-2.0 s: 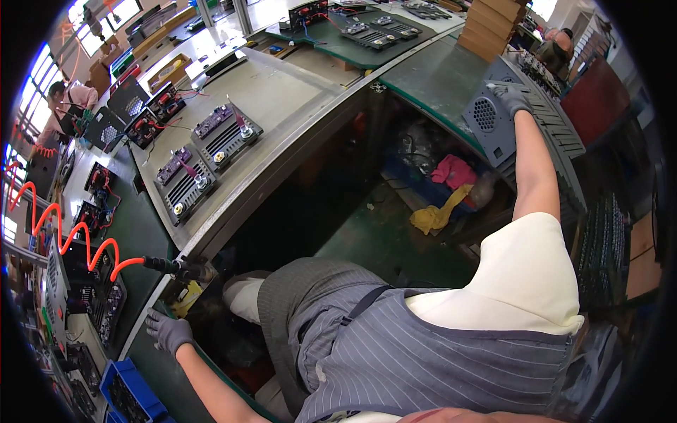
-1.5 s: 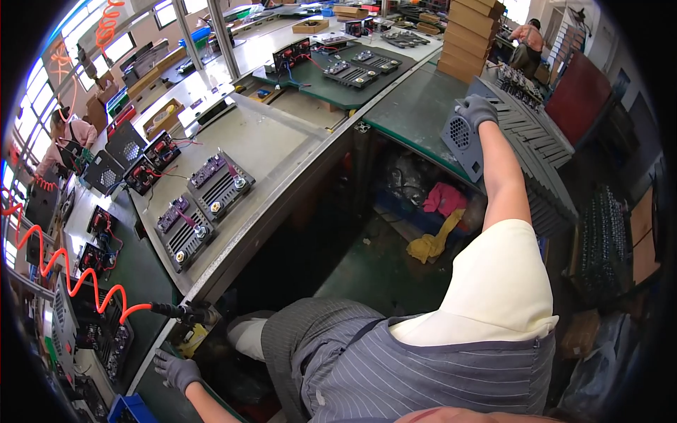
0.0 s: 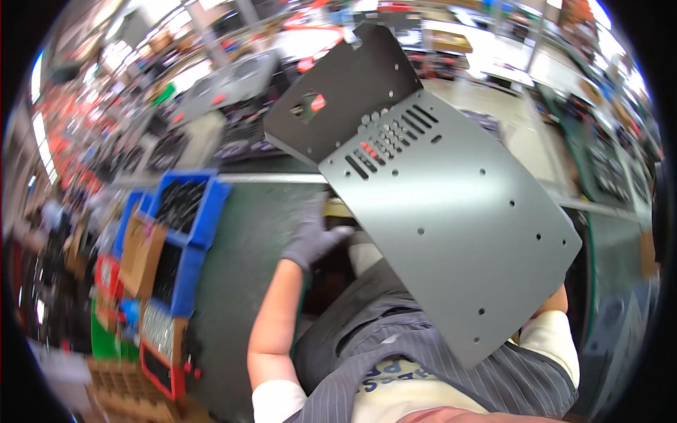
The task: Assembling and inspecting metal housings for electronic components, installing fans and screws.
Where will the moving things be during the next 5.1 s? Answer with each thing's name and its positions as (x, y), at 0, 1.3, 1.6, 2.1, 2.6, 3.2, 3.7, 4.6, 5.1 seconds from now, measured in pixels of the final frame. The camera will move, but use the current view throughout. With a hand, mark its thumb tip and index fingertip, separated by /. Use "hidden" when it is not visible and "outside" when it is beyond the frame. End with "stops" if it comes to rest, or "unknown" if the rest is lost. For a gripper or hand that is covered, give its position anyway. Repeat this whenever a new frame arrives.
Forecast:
gray vented metal housing panel: hidden (271, 306) (266, 307) (275, 291) stops
gray vented metal housing panel: (444, 206) (284, 241) (286, 242) (284, 232) stops
handful of black rubber feet: hidden hidden hidden hidden hidden hidden (192, 201) (187, 188) (191, 183)
left hand: (339, 232)/(323, 200) (257, 330)/(258, 309) (310, 345)/(284, 323) (322, 328)/(295, 302) stops
right hand: (529, 283)/(540, 208) (308, 217)/(301, 203) (302, 226)/(291, 208) (269, 211)/(261, 193) (200, 226)/(190, 199) (197, 216)/(190, 198) (194, 205)/(191, 196) (185, 189)/(182, 184) (184, 174)/(182, 170)

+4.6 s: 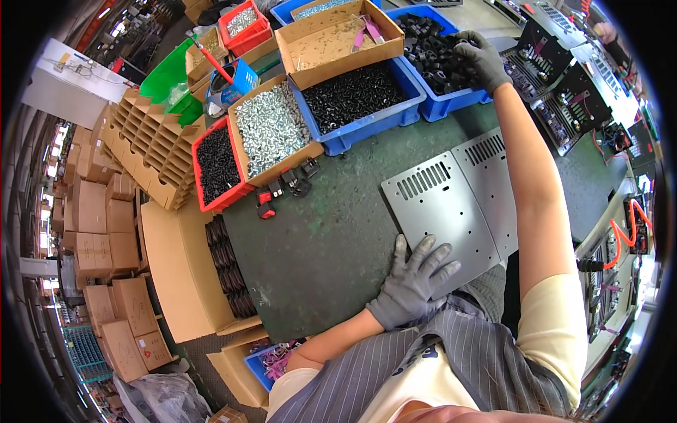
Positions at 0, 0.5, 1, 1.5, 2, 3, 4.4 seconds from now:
handful of black rubber feet: (463, 51) (474, 55) (480, 167) (473, 201) (481, 202) (485, 202) (495, 203)
left hand: (448, 301)/(458, 263) (449, 300)/(457, 263) (451, 292)/(445, 235) (459, 219)/(463, 160) (451, 220)/(452, 188) (433, 184)/(437, 172) (460, 192)/(465, 180)
right hand: (459, 48)/(455, 39) (475, 40)/(472, 32) (479, 175)/(471, 154) (477, 216)/(474, 170) (494, 220)/(499, 193) (499, 225)/(504, 208) (497, 67)/(497, 44)

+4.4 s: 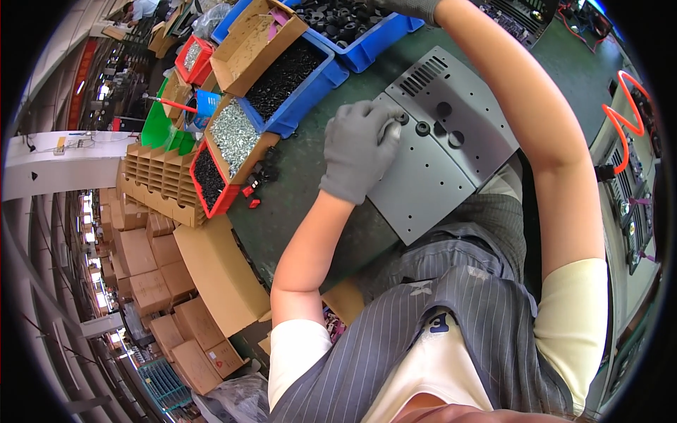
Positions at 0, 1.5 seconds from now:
left hand: (395, 129)/(397, 114) (379, 164)/(389, 116)
right hand: outside (469, 114)/(464, 103)

